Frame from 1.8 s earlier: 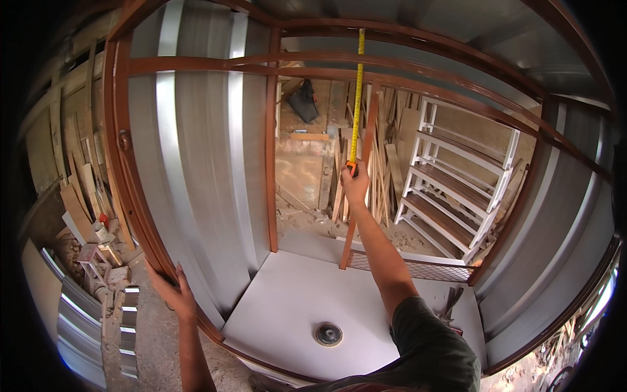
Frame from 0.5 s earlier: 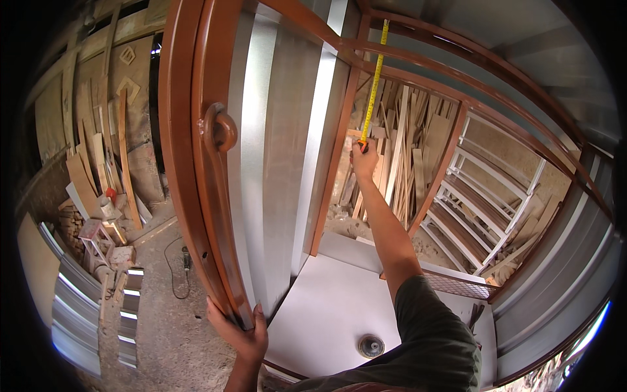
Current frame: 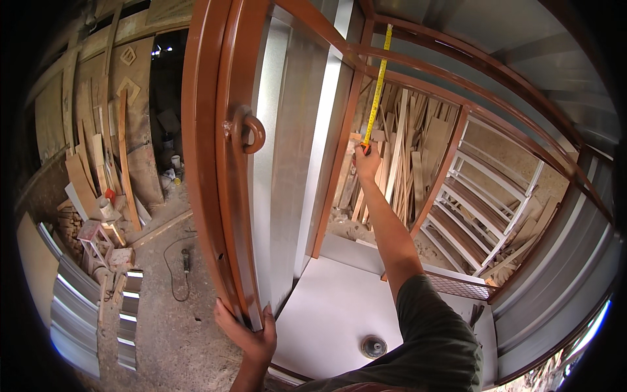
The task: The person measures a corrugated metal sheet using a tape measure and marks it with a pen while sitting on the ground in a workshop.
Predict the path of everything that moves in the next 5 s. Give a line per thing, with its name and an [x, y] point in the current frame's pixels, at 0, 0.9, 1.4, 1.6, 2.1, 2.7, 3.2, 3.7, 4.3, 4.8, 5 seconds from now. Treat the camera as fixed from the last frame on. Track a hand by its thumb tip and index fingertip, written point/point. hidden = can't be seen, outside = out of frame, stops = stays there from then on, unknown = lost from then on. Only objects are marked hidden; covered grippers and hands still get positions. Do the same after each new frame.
yellow tape measure with orange-black case: [365, 148] [526, 230] [545, 229] [546, 225] [546, 226] [541, 228] [484, 283] outside [221, 352] [200, 295] [181, 267]
left hand: [265, 310]/[216, 300] [251, 304]/[195, 301] [241, 294]/[192, 293] [247, 296]/[190, 291] [238, 294]/[182, 288] [210, 295]/[183, 281] [252, 328]/[196, 314] outside [104, 390]/[105, 376] [41, 267]/[57, 214] [43, 231]/[66, 198]
right hand: [356, 145]/[364, 143] [518, 225]/[521, 227] [543, 225]/[547, 227] [544, 222]/[548, 225] [544, 222]/[549, 224] [539, 224]/[542, 224] [496, 276]/[494, 268] outside [214, 355]/[217, 350] [192, 294]/[197, 295] [184, 280]/[189, 282]

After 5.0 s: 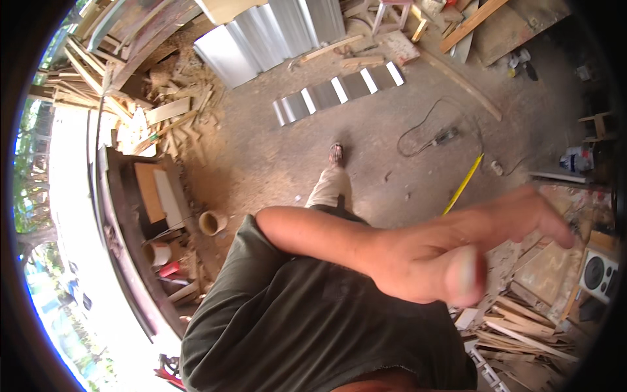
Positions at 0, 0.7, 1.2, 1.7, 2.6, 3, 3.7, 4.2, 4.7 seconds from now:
yellow tape measure with orange-black case: [449, 209] [474, 164] [495, 79] [456, 33] [381, 5] [344, 0] [361, 8] [384, 21] [394, 13]
left hand: [335, 366]/[558, 279] [491, 25]/[486, 37] [403, 75]/[399, 85] [416, 103]/[420, 113] [429, 120]/[434, 120] [419, 72]/[420, 72] [451, 85]/[452, 84] [471, 123]/[468, 122] [454, 111]/[454, 110]
right hand: [433, 220]/[432, 224] [470, 156]/[472, 161] [491, 79]/[493, 80] [453, 34]/[454, 33] [380, 7]/[379, 5] [345, 3]/[342, 3] [363, 9]/[359, 10] [387, 23]/[381, 23] [395, 14]/[391, 15]

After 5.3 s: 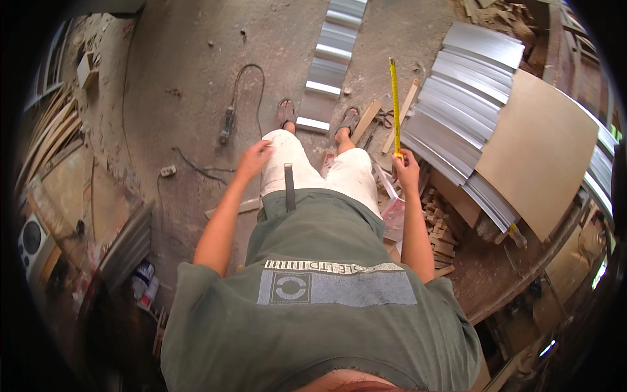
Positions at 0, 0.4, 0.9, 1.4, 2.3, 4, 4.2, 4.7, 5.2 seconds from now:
yellow tape measure with orange-black case: [399, 158] [408, 131] [376, 114] [374, 107] [371, 97] [352, 121] stops
low paint-stained wooden stool: [340, 169] [340, 169] [339, 165] [332, 175] [307, 156] stops
left hand: [273, 150]/[271, 144] [324, 216]/[318, 214] [338, 162]/[339, 157] [322, 167]/[332, 166] [280, 107]/[275, 103] [293, 101]/[293, 105] [299, 102]/[296, 103] stops
right hand: [394, 157]/[398, 152] [402, 130]/[406, 125] [378, 106]/[377, 105] unknown

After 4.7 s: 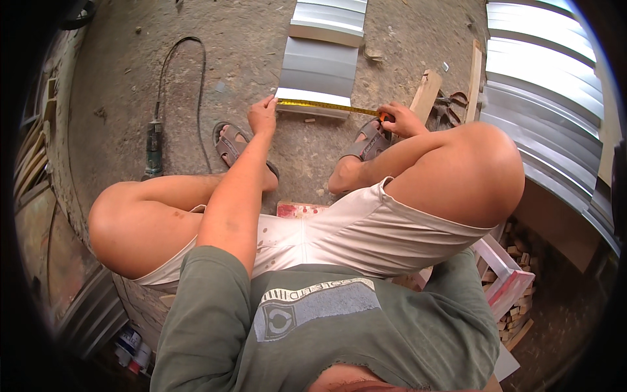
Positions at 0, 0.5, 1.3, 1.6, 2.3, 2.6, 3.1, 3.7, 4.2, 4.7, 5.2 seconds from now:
yellow tape measure with orange-black case: [386, 117] [388, 115] [390, 119] [384, 117] [386, 114] [381, 113] [363, 109] stops
left hand: [275, 98]/[273, 96] [280, 99]/[278, 95] [286, 95]/[283, 89] [267, 89]/[269, 97] [283, 97]/[281, 98] stops
right hand: [386, 124]/[381, 112] [388, 122]/[382, 110] [390, 126]/[385, 112] [383, 123]/[378, 109] [385, 121]/[380, 106] [380, 120]/[374, 104] [360, 114]/[361, 102] stops

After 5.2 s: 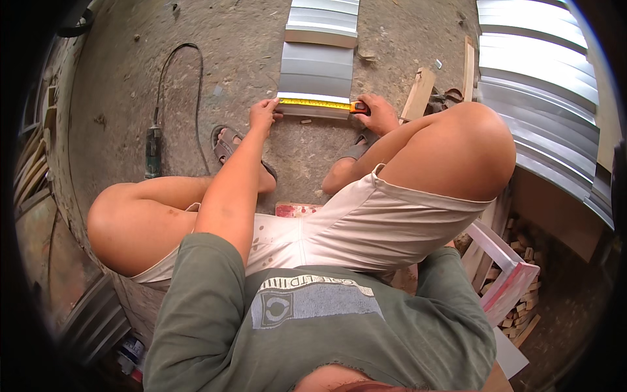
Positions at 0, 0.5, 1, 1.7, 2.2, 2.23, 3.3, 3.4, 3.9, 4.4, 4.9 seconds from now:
yellow tape measure with orange-black case: [361, 107] [362, 107] [363, 108] hidden hidden hidden [364, 94] stops
left hand: [278, 98]/[279, 101] [278, 96]/[280, 101] [279, 96]/[281, 98] [266, 99]/[267, 99] [272, 96]/[274, 92] [272, 96]/[274, 93] [278, 94]/[277, 92] [276, 91]/[275, 89] outside [73, 246]/[70, 227] [112, 181]/[106, 166]
right hand: [357, 115]/[360, 100] [354, 110]/[361, 95] [372, 98]/[381, 86] [438, 148]/[440, 147] [431, 144]/[436, 142] [430, 147]/[435, 145] [424, 156]/[431, 148] [428, 154]/[434, 146] [482, 97]/[489, 74] [447, 113]/[431, 71] [455, 131]/[447, 78]

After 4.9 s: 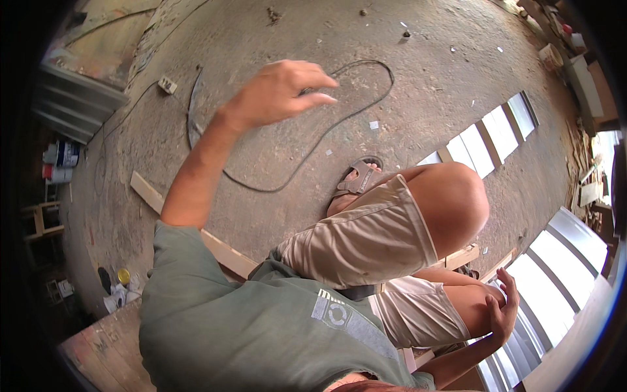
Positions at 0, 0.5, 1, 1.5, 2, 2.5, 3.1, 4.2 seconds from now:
yellow tape measure with orange-black case: [446, 231] [446, 231] [446, 231] [446, 231] [446, 231] [446, 229] [437, 230] [482, 211]
black marker pen: outside outside outside outside [481, 297] [441, 231] [429, 230] [475, 209]
left hand: [328, 101]/[334, 85] [537, 250]/[538, 258] [481, 220]/[484, 224] [482, 230]/[487, 227] [445, 141]/[435, 136] [405, 177]/[395, 180] [400, 180]/[396, 180] [440, 147]/[445, 136]
right hand: [488, 297]/[502, 271] [493, 320]/[504, 325] outside outside [492, 275]/[494, 271] [433, 242]/[449, 226] [425, 242]/[433, 232] [475, 215]/[476, 211]

